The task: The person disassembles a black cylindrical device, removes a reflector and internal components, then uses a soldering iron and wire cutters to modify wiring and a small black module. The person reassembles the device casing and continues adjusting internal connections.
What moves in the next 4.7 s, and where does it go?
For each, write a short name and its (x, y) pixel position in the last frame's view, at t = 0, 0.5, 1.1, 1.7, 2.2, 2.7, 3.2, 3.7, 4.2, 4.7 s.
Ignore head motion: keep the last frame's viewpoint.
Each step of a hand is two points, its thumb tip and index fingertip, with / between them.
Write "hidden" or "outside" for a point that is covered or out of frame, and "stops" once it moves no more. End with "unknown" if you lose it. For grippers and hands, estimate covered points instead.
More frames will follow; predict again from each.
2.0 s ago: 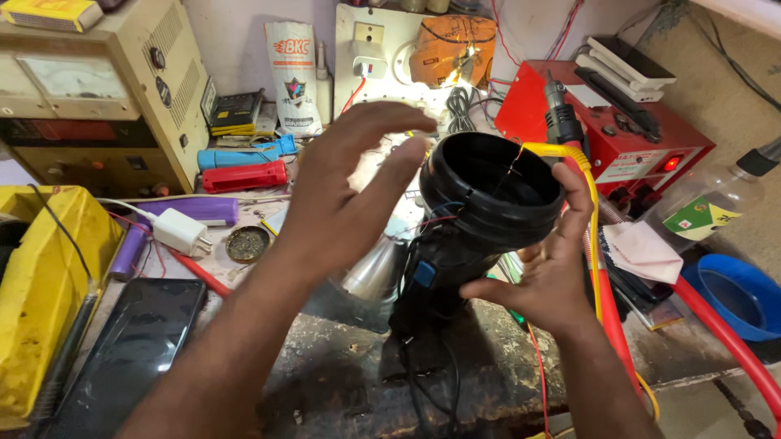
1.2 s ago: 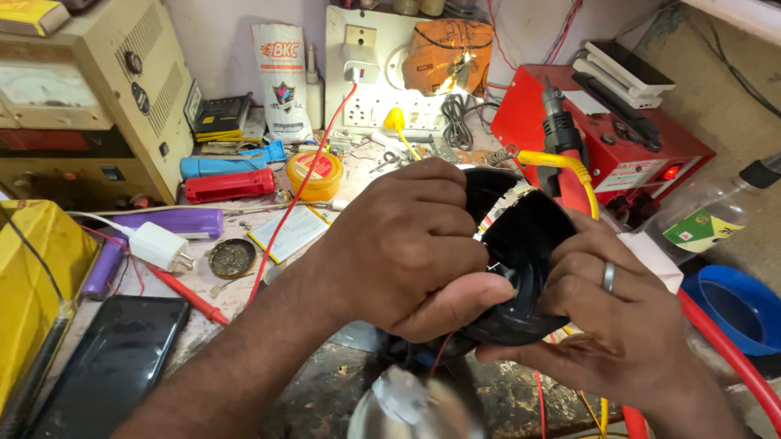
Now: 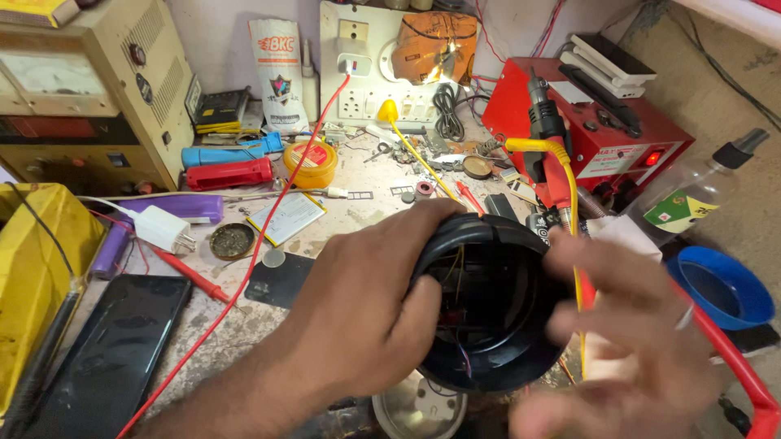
black flashlight housing: (488, 302) (525, 232) (454, 200) (436, 195) (418, 204) (425, 206) (420, 210) (426, 207) stops
silver cone reflector: (419, 406) (496, 414) (439, 357) (447, 366) (403, 349) stops
left hand: (425, 279)/(454, 213) (438, 203)/(478, 117) (385, 194)/(406, 125) (393, 218)/(416, 149) (382, 228)/(406, 172) (375, 244)/(410, 192) (369, 254)/(377, 179) (369, 252)/(403, 192) (405, 266)/(435, 250) (407, 271)/(451, 244)
right hand: (512, 416)/(563, 303) (589, 298)/(596, 237) (428, 380)/(439, 311) (466, 310)/(444, 290) (455, 288)/(479, 252) (458, 251)/(456, 205) (471, 248)/(468, 197) (471, 256)/(471, 203) (482, 243)/(486, 200) (481, 244)/(487, 209)

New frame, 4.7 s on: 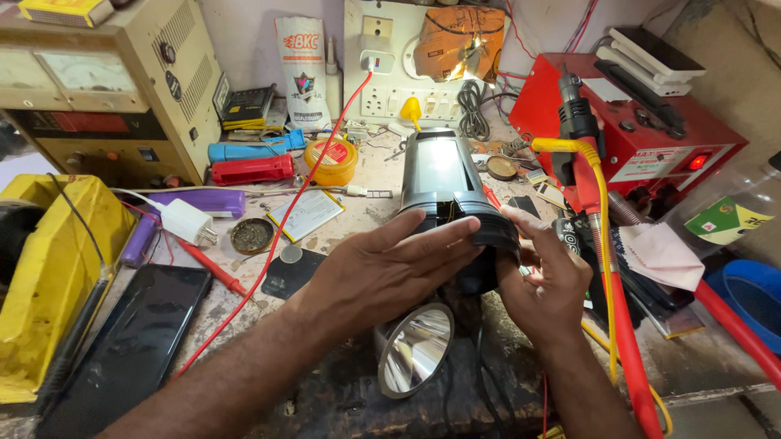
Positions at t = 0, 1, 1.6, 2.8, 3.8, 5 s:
black flashlight housing: (449, 205) (450, 195) (432, 225) (442, 239) (440, 234) (448, 241)
silver cone reflector: (412, 348) (412, 348) (412, 348) (412, 348) (456, 369) (491, 337)
left hand: (426, 271)/(472, 245) (399, 232)/(456, 161) (411, 300)/(438, 155) (382, 285)/(444, 159) (371, 283)/(438, 160) (374, 291)/(453, 171)
right hand: (504, 246)/(512, 209) (490, 197)/(528, 181) (488, 201)/(505, 184) (496, 187)/(503, 156) (482, 315)/(486, 293) (445, 322)/(497, 303)

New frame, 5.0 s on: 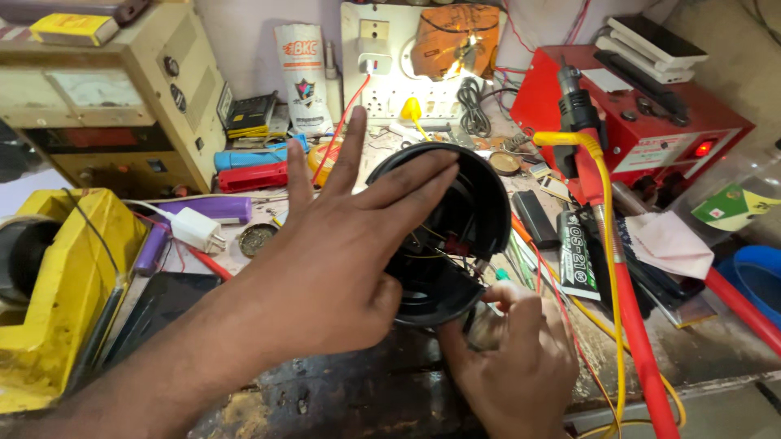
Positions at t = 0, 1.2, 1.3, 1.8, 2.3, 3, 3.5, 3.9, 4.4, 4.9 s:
black flashlight housing: (442, 234) (433, 226) (429, 214) (429, 208) (423, 205) (433, 183) (437, 184) (436, 188) (432, 198) (427, 184)
silver cone reflector: (488, 327) (504, 317) (504, 317) (504, 317) (504, 317) (536, 331) (570, 328) (560, 257) (530, 173) (509, 112)
left hand: (373, 286)/(443, 166) (362, 270)/(437, 153) (357, 260)/(431, 145) (360, 250)/(435, 146) (376, 231)/(444, 163) (428, 282)/(444, 108) (439, 239)/(444, 92) (438, 195)/(450, 85) (449, 182)/(456, 131) (434, 169)/(451, 86)
right hand: (446, 316)/(497, 295) (503, 307)/(532, 272) (458, 318)/(500, 281) (450, 294)/(486, 249) (460, 267)/(483, 227) (497, 240)/(495, 224) (526, 266)/(508, 233) (532, 185)/(515, 175) (456, 109)/(459, 105) (508, 157)/(523, 141)

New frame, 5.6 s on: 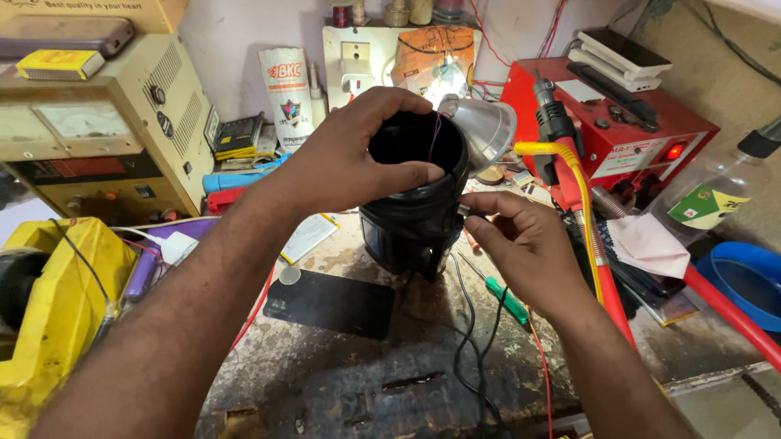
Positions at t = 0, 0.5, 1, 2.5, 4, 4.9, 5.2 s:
black flashlight housing: (415, 198) (413, 199) (413, 199) (427, 202) (445, 210) (428, 250) (435, 258)
silver cone reflector: (482, 130) (482, 130) (482, 130) (482, 130) hidden (456, 146) (457, 148)
left hand: (430, 180)/(423, 112) (427, 178)/(421, 109) (424, 177)/(419, 110) (433, 175)/(437, 111) (430, 198)/(461, 120) (382, 308)/(367, 192) (403, 308)/(363, 219)
right hand: (464, 225)/(459, 201) (447, 241)/(460, 213) (458, 236)/(465, 233) (469, 214)/(474, 224) (520, 191)/(514, 167) (499, 223)/(476, 189) (511, 227)/(492, 188)

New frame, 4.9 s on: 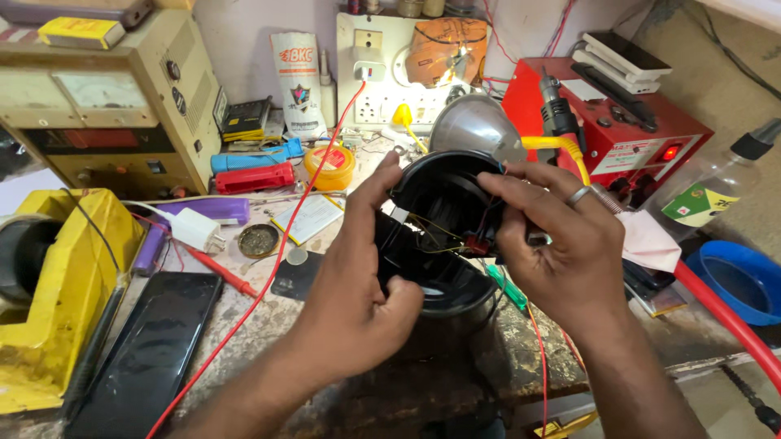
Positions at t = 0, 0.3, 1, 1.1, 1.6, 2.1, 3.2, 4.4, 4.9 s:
black flashlight housing: (442, 232) (449, 240) (464, 254) (464, 255) (447, 277) (450, 265) (357, 164) (348, 179) (338, 193)
black housing half with white light panel: hidden hidden hidden hidden hidden hidden (443, 295) (482, 220) (474, 218)
silver cone reflector: (476, 132) (478, 134) (473, 140) (473, 139) (471, 150) (535, 206) (532, 273) hidden hidden
left hand: (396, 286)/(386, 173) (415, 287)/(382, 198) (416, 271)/(406, 235) (420, 275)/(416, 240) (461, 240)/(457, 186) (454, 202)/(446, 206) (345, 106)/(339, 102) (326, 110)/(325, 128) (305, 121)/(326, 137)
right hand: (511, 210)/(492, 175) (523, 214)/(507, 175) (512, 239)/(507, 185) (487, 263)/(505, 187) (455, 317)/(455, 198) (479, 283)/(510, 246) (441, 357)/(430, 344) (548, 227)/(566, 163) (460, 262)/(534, 192)

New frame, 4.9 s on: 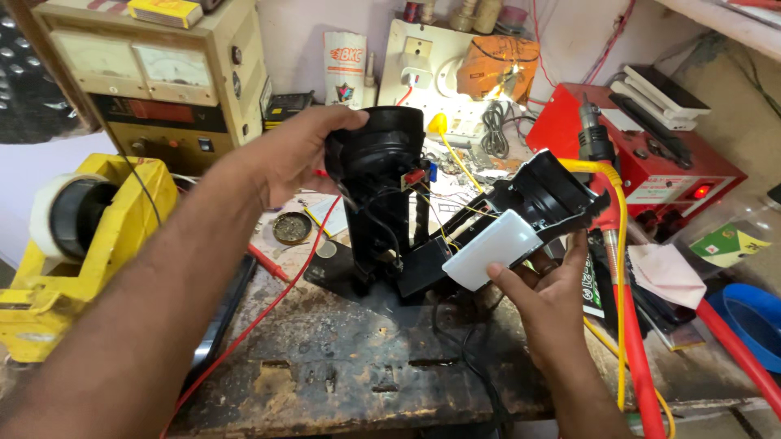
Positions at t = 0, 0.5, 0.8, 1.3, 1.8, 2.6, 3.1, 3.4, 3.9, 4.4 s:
black flashlight housing: (381, 189) (378, 188) (376, 193) (377, 200) (373, 200) (382, 230) (387, 232) (389, 230) (390, 225) (388, 213)
black housing half with white light panel: (519, 226) (520, 227) (515, 221) (501, 225) stops
black rectangular battery: (423, 268) (423, 268) (423, 268) (423, 268) (413, 285) (437, 342) (445, 341) (459, 323) (444, 321) (428, 329)
left hand: (362, 116)/(375, 134) (393, 212)/(393, 183) (369, 196)/(386, 174) (356, 193)/(389, 173) (346, 187)/(385, 172) (357, 175)/(381, 184) (368, 185)/(384, 182) (365, 185)/(382, 175) (352, 174)/(363, 184) (348, 170)/(373, 171)
right hand: (492, 270)/(568, 210) (505, 257)/(547, 219) (468, 270)/(521, 221) (522, 255)/(563, 223) (394, 323)/(445, 261) (459, 393)/(471, 298) (454, 375)/(460, 296) (466, 340)/(483, 281) (455, 330)/(478, 279) (453, 335)/(464, 296)

